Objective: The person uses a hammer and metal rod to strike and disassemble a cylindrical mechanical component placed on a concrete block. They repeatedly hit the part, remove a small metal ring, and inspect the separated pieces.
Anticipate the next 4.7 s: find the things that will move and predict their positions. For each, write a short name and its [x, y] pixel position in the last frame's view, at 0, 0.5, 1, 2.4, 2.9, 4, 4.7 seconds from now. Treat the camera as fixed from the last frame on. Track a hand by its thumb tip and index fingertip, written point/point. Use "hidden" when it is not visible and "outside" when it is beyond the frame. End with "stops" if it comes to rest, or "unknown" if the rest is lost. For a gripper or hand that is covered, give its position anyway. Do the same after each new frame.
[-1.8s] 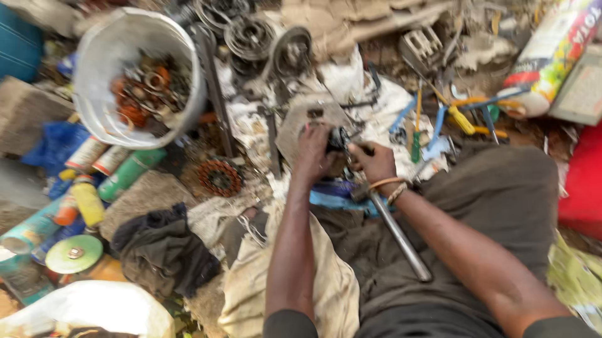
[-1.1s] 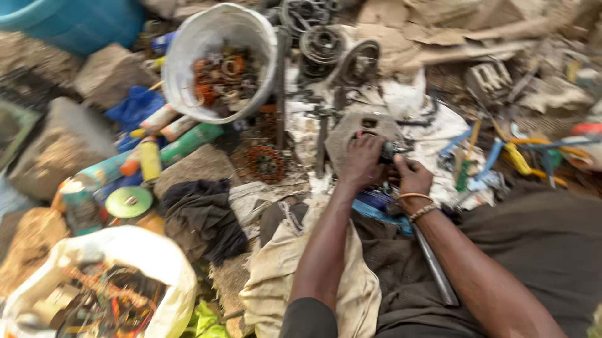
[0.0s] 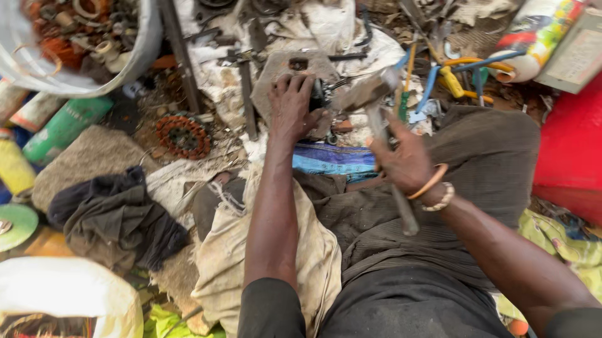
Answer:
steel-handled hammer: [384, 141] [365, 191] stops
black cylindrical motor: [318, 94] [315, 93] [309, 93] [351, 138] stops
metal rod chisel: [407, 132] [407, 132] [407, 132] [407, 132] [407, 132] [396, 117] [403, 105]
small segmented metal component: [389, 94] [389, 94] [378, 101] [351, 74] [312, 81] [308, 59] [302, 68]
left hand: [324, 114]/[311, 75] [322, 111]/[310, 73] [317, 115]/[304, 76] [241, 85]/[237, 82] [260, 87]/[254, 83] [307, 74]/[297, 60] [309, 84]/[295, 58]
right hand: [372, 145]/[385, 111] [360, 175]/[363, 163] [375, 116]/[383, 93] [339, 88]/[359, 51] [313, 93]/[324, 61] [397, 121]/[398, 110] [403, 110]/[413, 96]

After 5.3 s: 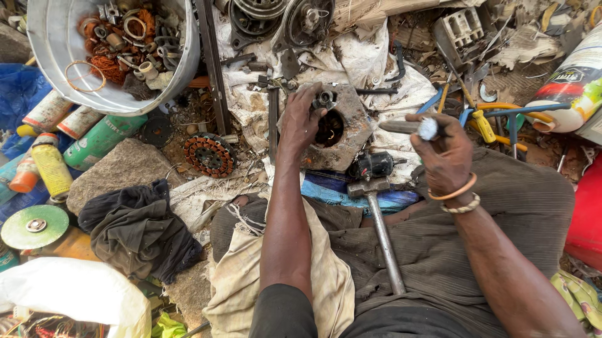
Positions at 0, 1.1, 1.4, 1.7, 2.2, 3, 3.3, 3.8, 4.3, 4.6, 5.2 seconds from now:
steel-handled hammer: [381, 230] [381, 230] [381, 228] [387, 231] [492, 128] [368, 78] [370, 90] [374, 86] [422, 189] [416, 197] [412, 206]
metal rod chisel: [414, 128] [325, 89] [322, 84] [320, 88] [324, 86] [316, 89] [319, 92] [324, 89] [295, 73] [305, 78] [321, 71]
small segmented metal component: [325, 98] hidden hidden hidden hidden hidden hidden hidden [303, 102] stops
left hand: [327, 111]/[322, 82] [332, 96]/[324, 78] [334, 90]/[326, 75] [331, 95]/[323, 70] [335, 94]/[332, 83] [325, 89]/[326, 75] [332, 98]/[332, 81] [337, 97]/[335, 88] [315, 78]/[314, 77] [326, 82]/[315, 73] [333, 85]/[321, 70]
right hand: [413, 133]/[423, 120] [360, 164]/[370, 159] [373, 229]/[386, 203] [376, 223]/[378, 205] [422, 155]/[468, 104] [387, 115]/[402, 108] [358, 93]/[370, 93] [373, 99]/[379, 90] [402, 204]/[413, 204] [395, 209]/[406, 208] [394, 213]/[405, 214]

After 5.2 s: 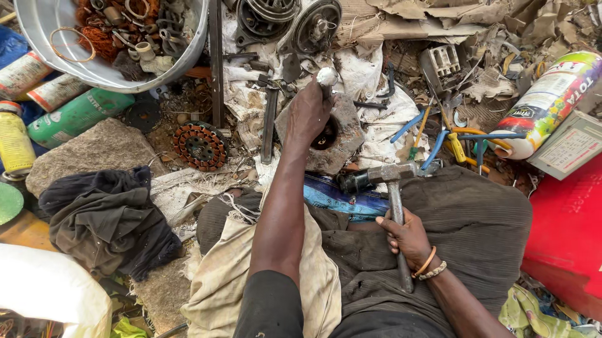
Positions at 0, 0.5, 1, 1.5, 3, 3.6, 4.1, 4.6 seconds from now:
steel-handled hammer: [397, 214] [416, 150] [530, 83] [493, 67] [392, 156] [419, 147] [411, 165] [394, 164]
metal rod chisel: [326, 82] [331, 82] [339, 82] [346, 83] [345, 108] [302, 76] [260, 97] [247, 99]
left hand: [331, 97]/[322, 82] [336, 92]/[331, 89] [343, 95]/[339, 91] [345, 101]/[343, 88] [337, 106]/[342, 92] [308, 87]/[299, 68] [262, 97]/[253, 101] [255, 144]/[256, 145]
right hand: [379, 220]/[389, 222] [406, 167]/[401, 165] [433, 113]/[439, 106] [449, 129]/[461, 127] [382, 162]/[390, 146] [398, 163]/[406, 164] [396, 170]/[409, 161] [404, 164]/[412, 155]

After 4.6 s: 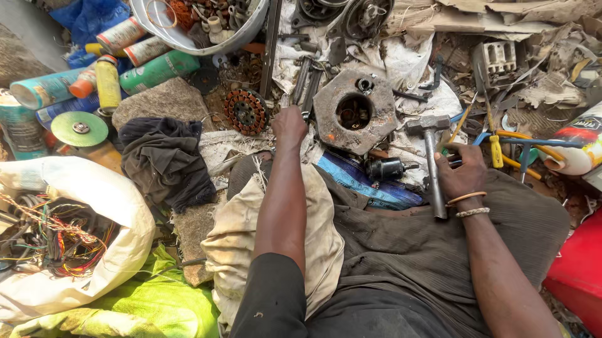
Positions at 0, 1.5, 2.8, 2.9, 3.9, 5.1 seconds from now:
black cylindrical motor: [387, 170] [417, 180] [375, 159] stops
small segmented metal component: [365, 84] [365, 84] [365, 84] [365, 84] [359, 79] [350, 83]
left hand: [295, 118]/[296, 119] [416, 195]/[423, 163] [316, 82]/[304, 76] [316, 84]/[303, 77] [361, 93]/[353, 70] [355, 83]/[347, 82]
right hand: [437, 153]/[448, 145] [442, 165]/[414, 164] [369, 164]/[358, 163] [378, 173]/[366, 172] [368, 182]/[362, 177] [363, 190]/[359, 184]

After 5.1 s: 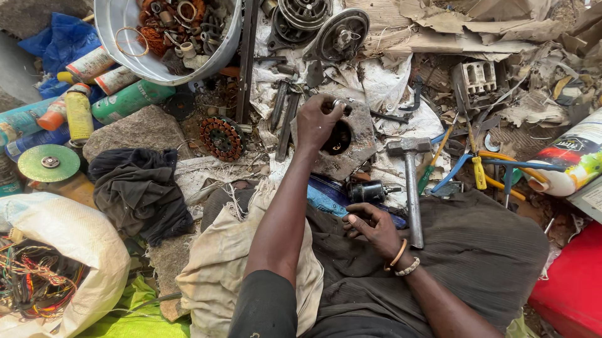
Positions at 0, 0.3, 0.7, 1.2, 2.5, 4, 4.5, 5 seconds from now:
small segmented metal component: [337, 106] [318, 114] [338, 124] [340, 124] [343, 130] [350, 139] [342, 137] [354, 142]
left hand: [341, 108]/[333, 106] [319, 113]/[316, 108] [333, 130]/[330, 117] [330, 125]/[333, 114] [344, 137]/[340, 117] [341, 136]/[348, 130] [329, 128]/[336, 126] [349, 134]/[352, 120]
right hand: [350, 219]/[347, 211] [360, 153]/[360, 149] [366, 109]/[342, 117] [343, 132]/[343, 122] [359, 126]/[352, 125] [357, 136]/[354, 131] [360, 133]/[358, 129] [362, 129]/[351, 123]

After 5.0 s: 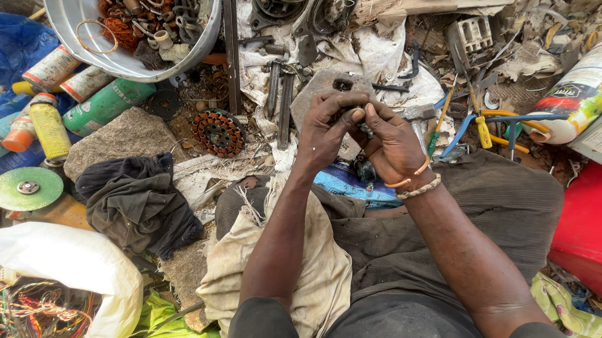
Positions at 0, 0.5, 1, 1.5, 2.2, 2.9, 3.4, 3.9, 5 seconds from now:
small segmented metal component: [363, 122] [364, 116] [358, 116] [360, 120] [365, 113] [359, 116] [363, 123] [385, 159] [394, 209]
left hand: [362, 116]/[362, 100] [354, 112]/[351, 101] [351, 109]/[343, 92] [313, 95]/[306, 81] [313, 99]/[308, 87] [347, 115]/[346, 101] [354, 120]/[347, 110] [266, 153]/[260, 144] [390, 222]/[387, 204]
right hand: [375, 109]/[360, 103] [380, 105]/[365, 99] [369, 110]/[357, 101] [411, 89]/[354, 99] [435, 84]/[359, 91] [368, 114]/[358, 98] [377, 113]/[361, 105] [416, 138]/[380, 142] [468, 186]/[387, 185]

